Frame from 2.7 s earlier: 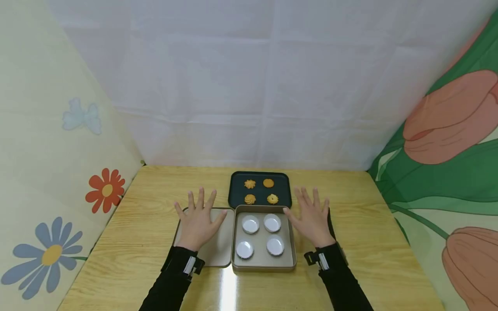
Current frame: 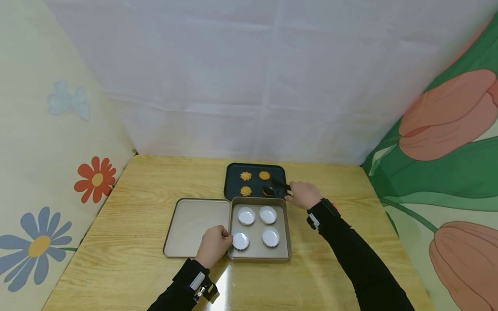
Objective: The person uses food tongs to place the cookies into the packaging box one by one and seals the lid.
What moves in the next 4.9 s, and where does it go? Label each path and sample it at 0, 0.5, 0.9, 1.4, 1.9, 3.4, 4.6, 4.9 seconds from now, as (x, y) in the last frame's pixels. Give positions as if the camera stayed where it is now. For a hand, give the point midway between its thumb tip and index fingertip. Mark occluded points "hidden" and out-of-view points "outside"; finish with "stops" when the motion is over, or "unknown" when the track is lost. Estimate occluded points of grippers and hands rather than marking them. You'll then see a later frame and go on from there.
black food tongs: (286, 191) (285, 192) (285, 192) (282, 187) (268, 216) (261, 188) (261, 187) (274, 183)
ring-shaped swirl cookie: (268, 191) (268, 189) (269, 189) (259, 180) (246, 212) (245, 218) stops
ridged golden cookie: (246, 191) (246, 191) (246, 191) (246, 191) (246, 191) (246, 191) (247, 186) (254, 178)
right hand: (283, 197) (281, 198) (281, 198) (276, 192) (263, 219) (257, 194) (259, 193) (271, 188)

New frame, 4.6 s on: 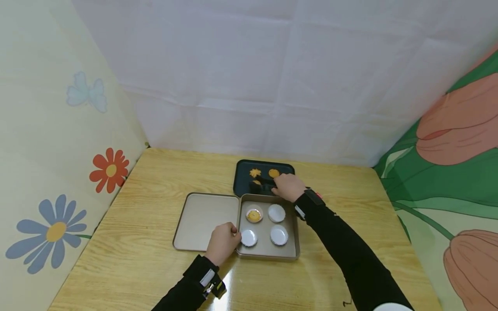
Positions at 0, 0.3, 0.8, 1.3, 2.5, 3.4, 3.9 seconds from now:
black food tongs: (272, 186) (285, 182) (301, 217) (299, 217) (290, 174) (292, 174) (291, 193)
ridged golden cookie: (257, 183) (264, 176) (277, 209) (277, 211) (276, 215) stops
round flat cookie: (274, 173) (274, 173) (274, 173) (274, 173) (276, 171) (278, 170) (261, 184)
right hand: (269, 191) (281, 187) (299, 222) (296, 222) (288, 179) (290, 179) (288, 197)

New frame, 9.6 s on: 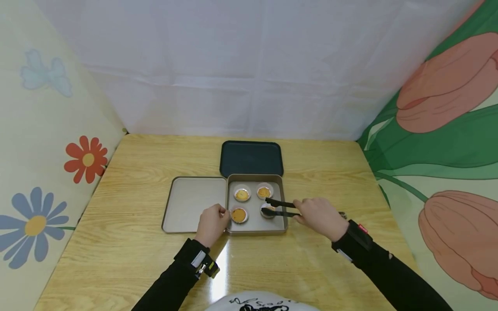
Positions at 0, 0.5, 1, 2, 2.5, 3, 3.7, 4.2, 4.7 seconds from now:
black food tongs: (291, 210) (291, 209) (291, 208) (314, 196) (313, 198) (310, 201) (315, 203) stops
left hand: (220, 215) (220, 215) (220, 215) (219, 214) (219, 214) (219, 215) (205, 208) (155, 205) (154, 214)
right hand: (291, 216) (291, 215) (290, 214) (310, 197) (307, 199) (305, 204) (309, 195) (276, 181) (270, 188)

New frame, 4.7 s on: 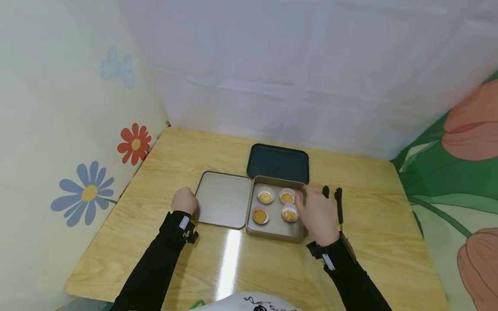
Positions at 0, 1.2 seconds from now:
square metal lid: (222, 200) (229, 160)
left hand: (183, 202) (185, 159)

